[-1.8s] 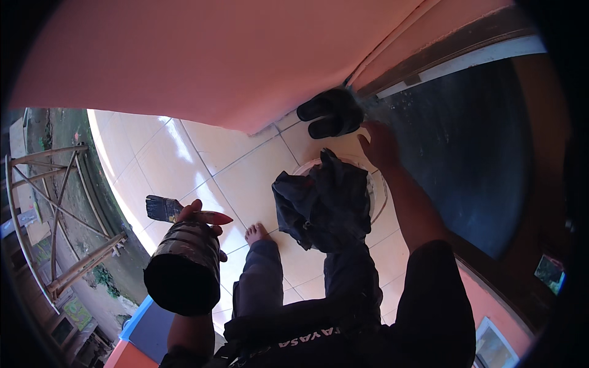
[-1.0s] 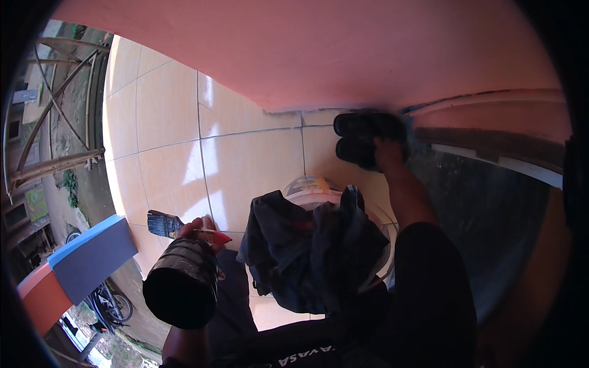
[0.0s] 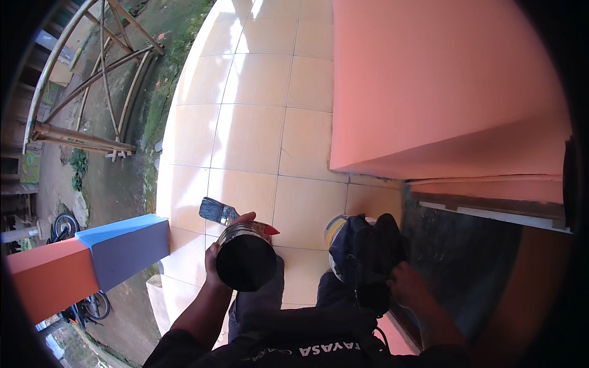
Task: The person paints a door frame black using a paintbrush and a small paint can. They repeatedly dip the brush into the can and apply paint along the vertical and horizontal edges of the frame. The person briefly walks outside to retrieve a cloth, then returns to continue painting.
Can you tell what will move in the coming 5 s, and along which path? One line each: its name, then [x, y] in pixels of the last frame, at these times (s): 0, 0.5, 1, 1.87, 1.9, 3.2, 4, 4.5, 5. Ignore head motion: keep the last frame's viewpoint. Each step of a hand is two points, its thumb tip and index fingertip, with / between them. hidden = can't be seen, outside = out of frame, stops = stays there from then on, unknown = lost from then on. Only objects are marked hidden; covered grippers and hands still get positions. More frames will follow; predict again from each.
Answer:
pair of black sandals: [385, 258] [281, 174] [297, 143] [297, 143] [297, 143] hidden hidden hidden hidden
small black paint can: [246, 258] [187, 265] [192, 268] [433, 283] [440, 286] [501, 271] [467, 266] [470, 236] [470, 225]
red-tipped paintbrush: [236, 217] [183, 228] [193, 230] [453, 255] [459, 259] [513, 252] [472, 242] [483, 265] [507, 271]
left hand: [210, 243]/[254, 214] [159, 251]/[198, 226] [182, 244]/[205, 225] [452, 277]/[442, 257] [460, 273]/[453, 258] [513, 252]/[506, 260] [477, 242]/[476, 254] [474, 213]/[475, 229] [470, 195]/[476, 213]
right hand: [387, 283]/[393, 276] [282, 175]/[287, 174] [284, 212]/[287, 196] [373, 297]/[375, 290] [378, 299]/[381, 290] [478, 283]/[490, 271] [460, 271]/[466, 262] [479, 280]/[481, 280] [512, 293]/[513, 285]

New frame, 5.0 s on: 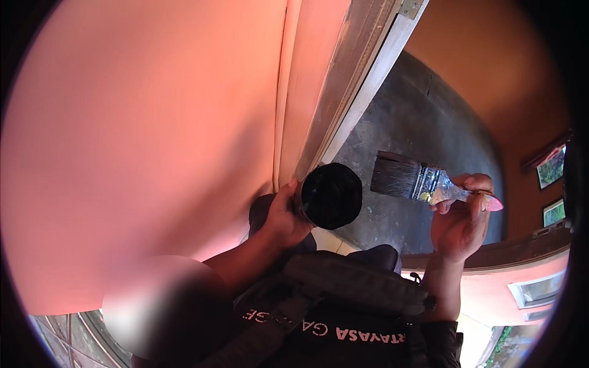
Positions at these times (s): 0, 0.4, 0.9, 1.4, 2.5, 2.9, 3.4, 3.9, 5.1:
small black paint can: [329, 196] [333, 200] [333, 197] [336, 172] [335, 148] [338, 126] [326, 142] [329, 149] [331, 156]
red-tipped paintbrush: [436, 185] [381, 185] [359, 171] [385, 144] [399, 131] [422, 87] [460, 1] [451, 2] [431, 38]
left hand: [286, 179]/[320, 176] [293, 179]/[324, 178] [292, 178]/[325, 175] [296, 163]/[328, 160] [297, 143]/[324, 141] [298, 124]/[325, 121] [288, 139]/[314, 134] [289, 144]/[317, 141] [297, 152]/[317, 148]
right hand: [482, 200]/[471, 179] [367, 196]/[379, 182] [355, 173]/[362, 165] [397, 132]/[395, 128] [425, 132]/[420, 128] [452, 101]/[452, 94] [481, 17]/[489, 16] [467, 19]/[479, 17] [446, 56]/[460, 50]

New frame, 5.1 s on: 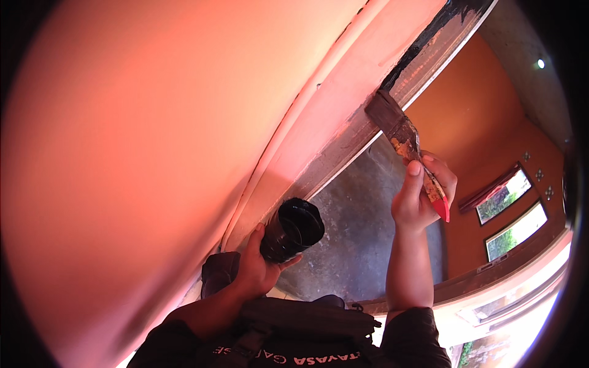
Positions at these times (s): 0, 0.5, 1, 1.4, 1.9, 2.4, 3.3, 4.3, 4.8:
small black paint can: [292, 230] [294, 234] [294, 235] [292, 235] [294, 239] [293, 240] [295, 242] [296, 246] [298, 246]
red-tipped paintbrush: [407, 145] [429, 121] [415, 130] [399, 147] [426, 124] [412, 134] [399, 148] [390, 160] [392, 158]
left hand: [260, 226]/[278, 222] [263, 230]/[280, 225] [262, 231]/[279, 227] [261, 232]/[279, 227] [260, 233]/[284, 230] [262, 235]/[281, 231] [263, 236]/[283, 233] [262, 238]/[285, 235] [266, 238]/[287, 235]
right hand: [415, 163]/[429, 158] [433, 139]/[449, 137] [416, 149]/[433, 148] [405, 166]/[420, 162] [427, 145]/[444, 143] [416, 152]/[431, 149] [399, 163]/[415, 163] [384, 184]/[400, 182] [395, 180]/[410, 174]

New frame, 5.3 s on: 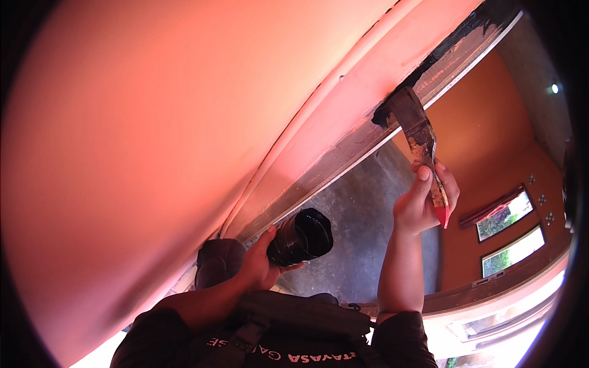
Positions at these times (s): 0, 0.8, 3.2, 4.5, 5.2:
red-tipped paintbrush: [422, 145] [412, 146] [402, 153] [369, 174] [383, 163]
right hand: [421, 172]/[438, 168] [411, 166]/[427, 164] [400, 169]/[415, 170] [369, 190]/[382, 192] [380, 180]/[394, 182]

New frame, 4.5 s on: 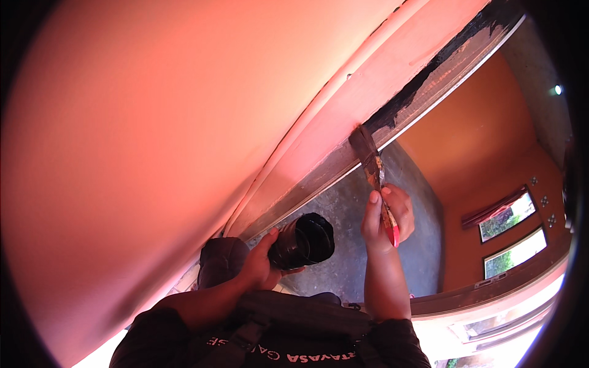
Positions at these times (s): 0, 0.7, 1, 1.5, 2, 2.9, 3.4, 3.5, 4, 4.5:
red-tipped paintbrush: [374, 173] [388, 162] [379, 168] [365, 178] [383, 174] [357, 185] [358, 189] [365, 183] [349, 190] [335, 202]
right hand: [373, 190]/[387, 191] [384, 179]/[398, 181] [376, 186]/[388, 188] [361, 195]/[373, 196] [378, 193]/[391, 194] [354, 201]/[364, 202] [354, 206]/[365, 206] [359, 201]/[372, 201] [346, 206]/[355, 206] [334, 217]/[341, 216]

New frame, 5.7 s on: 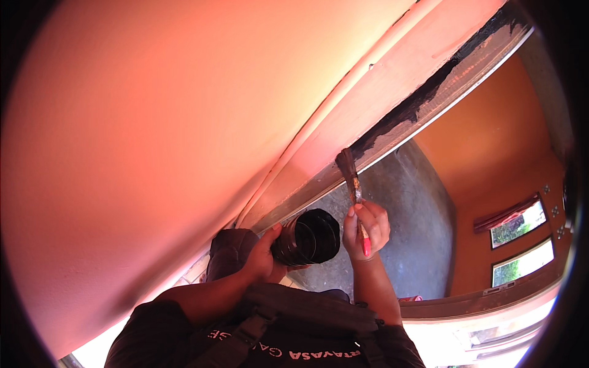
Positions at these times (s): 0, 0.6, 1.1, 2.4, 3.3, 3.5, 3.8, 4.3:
small black paint can: [306, 238] [307, 239] [305, 239] [311, 240] [304, 239] [303, 239] [294, 235] [292, 231]
red-tipped paintbrush: [354, 190] [342, 200] [360, 187] [338, 197] [381, 178] [415, 167] [387, 195] [400, 240]
left hand: [274, 223]/[299, 222] [276, 225]/[301, 225] [274, 226]/[298, 224] [277, 222]/[306, 225] [274, 224]/[299, 224] [272, 225]/[297, 224] [264, 224]/[290, 221] [263, 220]/[298, 221]
right hand: [350, 207]/[357, 207] [341, 215]/[348, 214] [355, 204]/[362, 204] [335, 222]/[340, 212] [380, 193]/[387, 194] [407, 184]/[418, 186] [384, 207]/[393, 208] [414, 246]/[411, 243]

